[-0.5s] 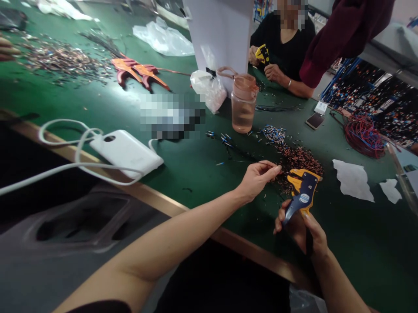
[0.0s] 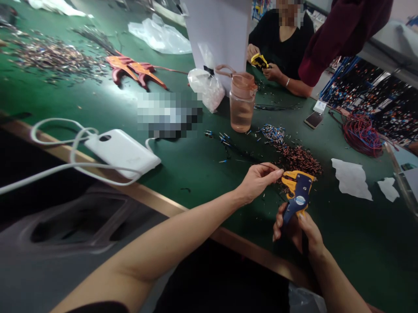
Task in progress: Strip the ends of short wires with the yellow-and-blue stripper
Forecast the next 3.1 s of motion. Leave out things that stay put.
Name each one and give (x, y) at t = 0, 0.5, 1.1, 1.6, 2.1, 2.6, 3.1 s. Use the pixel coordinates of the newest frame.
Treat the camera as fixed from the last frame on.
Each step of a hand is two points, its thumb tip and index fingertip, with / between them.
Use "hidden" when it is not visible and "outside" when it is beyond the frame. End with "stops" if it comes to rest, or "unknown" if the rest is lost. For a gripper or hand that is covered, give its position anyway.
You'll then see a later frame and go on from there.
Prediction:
short black wire with blue tip: (253, 162) (252, 160) (244, 160) (247, 166) (253, 170) (253, 170) (248, 159)
left hand: (288, 172)/(282, 176) (285, 169)/(280, 172) (281, 168)/(276, 172) (286, 176)/(281, 182) (289, 183)/(285, 189) (291, 182)/(285, 188) (283, 167)/(278, 170)
right hand: (299, 216)/(281, 212) (298, 214)/(287, 216) (295, 207)/(287, 199) (291, 205)/(285, 199) (290, 204)/(284, 202) (294, 204)/(289, 210) (303, 211)/(285, 204)

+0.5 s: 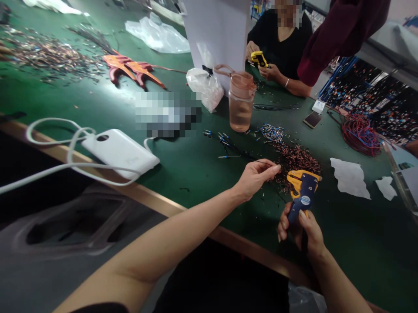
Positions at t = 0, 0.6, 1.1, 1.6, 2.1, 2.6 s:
short black wire with blue tip: (251, 159) (243, 160) (246, 165) (252, 170) (252, 170) (248, 159)
left hand: (284, 169)/(279, 172) (281, 167)/(275, 171) (285, 175)/(280, 182) (288, 183)/(285, 188) (290, 181)/(284, 187) (282, 167)/(277, 170)
right hand: (297, 213)/(286, 215) (294, 206)/(286, 198) (290, 204)/(284, 198) (290, 203)/(283, 201) (293, 203)/(289, 209) (302, 210)/(285, 203)

